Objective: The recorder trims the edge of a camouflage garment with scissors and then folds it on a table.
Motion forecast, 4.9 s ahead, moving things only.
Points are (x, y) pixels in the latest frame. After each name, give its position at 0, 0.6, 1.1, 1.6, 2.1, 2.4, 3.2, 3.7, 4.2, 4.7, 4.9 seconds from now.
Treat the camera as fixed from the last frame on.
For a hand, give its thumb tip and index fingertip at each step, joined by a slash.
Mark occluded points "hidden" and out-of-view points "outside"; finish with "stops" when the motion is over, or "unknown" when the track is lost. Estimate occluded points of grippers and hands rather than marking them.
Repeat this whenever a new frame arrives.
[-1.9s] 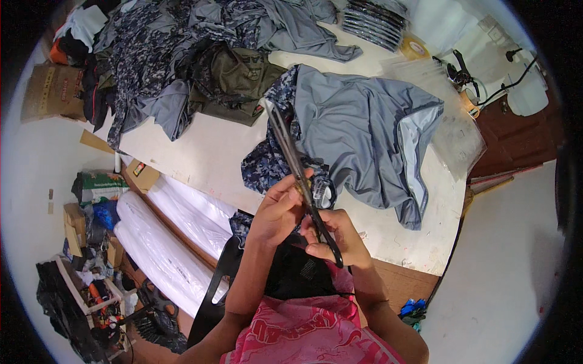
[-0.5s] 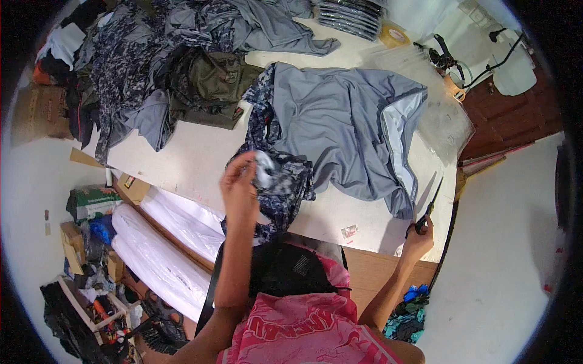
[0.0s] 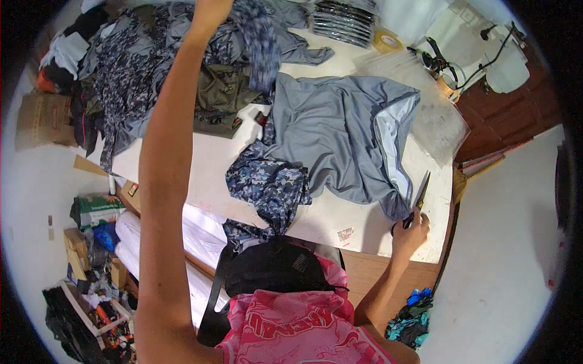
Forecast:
grey shirt with blue camouflage sleeves: (328, 136) (326, 138) (331, 133) (335, 133) (335, 119) (353, 33) (318, 98) (331, 120) (345, 128) (330, 137) (332, 140)
left hand: outside (247, 190)/(251, 178) (224, 171)/(221, 148) (246, 172)/(250, 161) (190, 131)/(202, 118) (147, 3)/outside (206, 202)/(200, 180) (256, 159)/(246, 137) (245, 161)/(235, 140) (240, 170)/(232, 151) (259, 171)/(251, 150)
right hand: (403, 223)/(417, 209) (412, 199)/(414, 192) (421, 203)/(429, 183) (422, 203)/(429, 186) (464, 143)/(465, 134) (504, 37)/(500, 33) (417, 188)/(419, 174) (372, 174)/(391, 163) (399, 192)/(410, 188) (396, 202)/(404, 191) (362, 188)/(376, 174)

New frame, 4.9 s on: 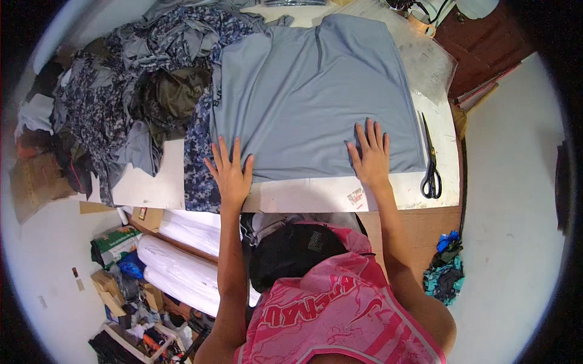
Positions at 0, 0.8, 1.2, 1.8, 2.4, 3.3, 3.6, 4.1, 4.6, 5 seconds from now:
grey shirt with blue camouflage sleeves: (310, 105) (303, 105) (283, 114) (280, 114) (285, 107) (275, 103) (281, 109) (272, 111) stops
olive green garment: (169, 100) (169, 100) (169, 100) (169, 100) (157, 99) outside outside (156, 21) stops
heap of grey and camouflage shirts: (132, 64) (132, 64) (132, 64) (132, 64) (132, 64) (132, 64) (132, 64) (143, 88) (156, 85) (151, 75)
left hand: (247, 159)/(232, 141) (213, 102)/(203, 99) (177, 128)/(176, 129) (180, 128)/(173, 130) (172, 109)/(167, 97) (104, 14)/(93, 18) (153, 66)/(144, 53) (190, 100)/(178, 93) (183, 50)/(176, 64) (190, 64)/(183, 71)
right hand: (357, 145)/(366, 126) (220, 85)/(216, 82) (199, 72)/(191, 72) (184, 68)/(179, 68) (282, 86)/(288, 69) (200, 67)/(199, 54) (198, 73)/(195, 61) (192, 78)/(185, 56) (193, 40)/(196, 36) (203, 49)/(195, 29)

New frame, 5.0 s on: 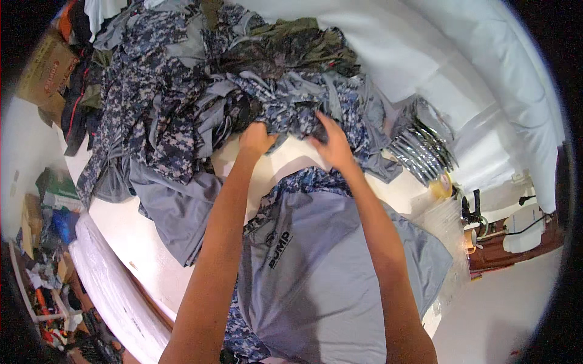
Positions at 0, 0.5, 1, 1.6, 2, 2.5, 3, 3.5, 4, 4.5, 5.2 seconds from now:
grey shirt with blue camouflage sleeves: (337, 278) (338, 279) (336, 267) (342, 279) (338, 270) (329, 274) (340, 282) (338, 278) (334, 280) (321, 265) (345, 289)
heap of grey and camouflage shirts: (228, 100) (208, 95) stops
left hand: (278, 138)/(263, 134) (313, 182)/(316, 167) (312, 170)/(305, 147) (339, 217)/(337, 190) (310, 306)/(309, 287) (217, 297)/(194, 285) (241, 235)/(225, 215) (252, 204)/(241, 183) (268, 291)/(261, 269) (210, 318)/(204, 307) (174, 290)/(194, 283)
right hand: (310, 144)/(320, 113) (358, 123)/(360, 134) (379, 235)/(389, 223) (427, 262)/(438, 255) (317, 309)/(328, 292) (314, 320)/(334, 301) unknown

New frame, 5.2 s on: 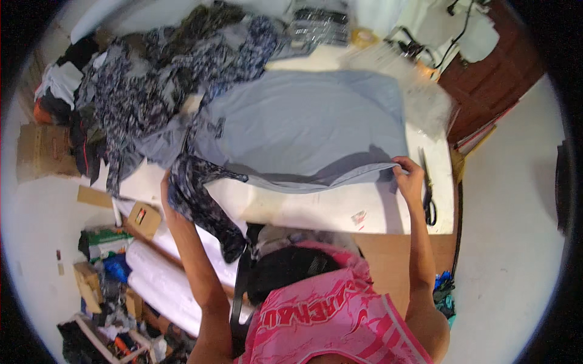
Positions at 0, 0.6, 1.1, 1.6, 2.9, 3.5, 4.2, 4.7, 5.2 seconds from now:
grey shirt with blue camouflage sleeves: (301, 132) (311, 117) (307, 115) (301, 122) (321, 133) (314, 124) (300, 126) (292, 128) (290, 125)
left hand: (170, 171)/(182, 161) (244, 136)/(228, 132) (238, 76)/(233, 66) (200, 163)/(194, 162) (190, 148)/(185, 151) (198, 134)/(191, 130) (254, 179)/(231, 165) (208, 170)/(202, 171) (207, 161)/(201, 170)
right hand: (397, 167)/(396, 159) (398, 149)/(407, 137) (294, 191)/(295, 176) (316, 154)/(323, 139) (385, 153)/(382, 146) (386, 138)/(387, 128) (357, 166)/(380, 140) (273, 128)/(269, 117) (230, 111)/(227, 110)

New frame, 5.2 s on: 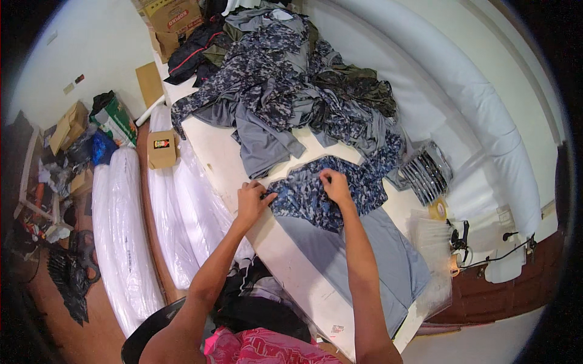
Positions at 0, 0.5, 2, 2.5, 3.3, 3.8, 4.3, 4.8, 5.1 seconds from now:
grey shirt with blue camouflage sleeves: (351, 237) (349, 243) (346, 245) (353, 243) (359, 254) (358, 250) (350, 242) (354, 247) (347, 246)
left hand: (275, 196)/(262, 196) (321, 238)/(322, 226) (276, 197)/(280, 191) (272, 195)/(276, 188) (263, 181)/(268, 177) (261, 187)/(267, 183) (262, 187)/(268, 185) (319, 239)/(327, 219) (300, 227)/(293, 197)
right hand: (322, 179)/(322, 175) (333, 186)/(332, 177) (347, 238)/(344, 228) (402, 261)/(407, 252) (407, 305)/(412, 300) (387, 324)/(390, 321) (389, 326)/(392, 323) (336, 231)/(340, 220) (344, 220)/(346, 216)

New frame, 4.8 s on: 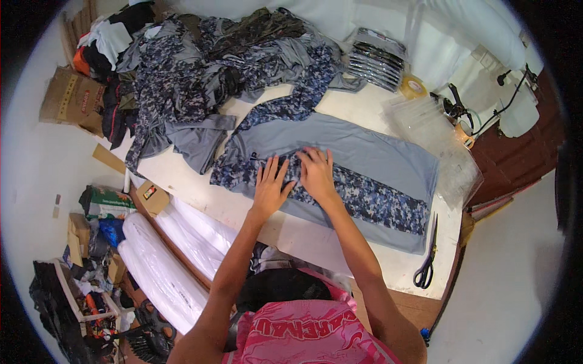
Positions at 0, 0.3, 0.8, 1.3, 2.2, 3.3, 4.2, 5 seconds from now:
grey shirt with blue camouflage sleeves: (332, 173) (328, 176) (333, 175) (347, 184) (324, 176) (326, 178) (329, 178) (328, 192)
left hand: (294, 185)/(288, 162) (271, 185)/(248, 163) (288, 190)/(282, 167) (301, 186)/(297, 164) (258, 182)/(237, 163) (257, 156)/(241, 139) (257, 114)/(251, 112) (231, 145)/(229, 140)
right hand: (304, 168)/(301, 157) (312, 152)/(312, 147) (344, 193)/(360, 178) (366, 197)/(387, 187) (399, 213)/(417, 204) (396, 200)/(413, 193) (411, 161)/(409, 155) (421, 221)/(421, 209)

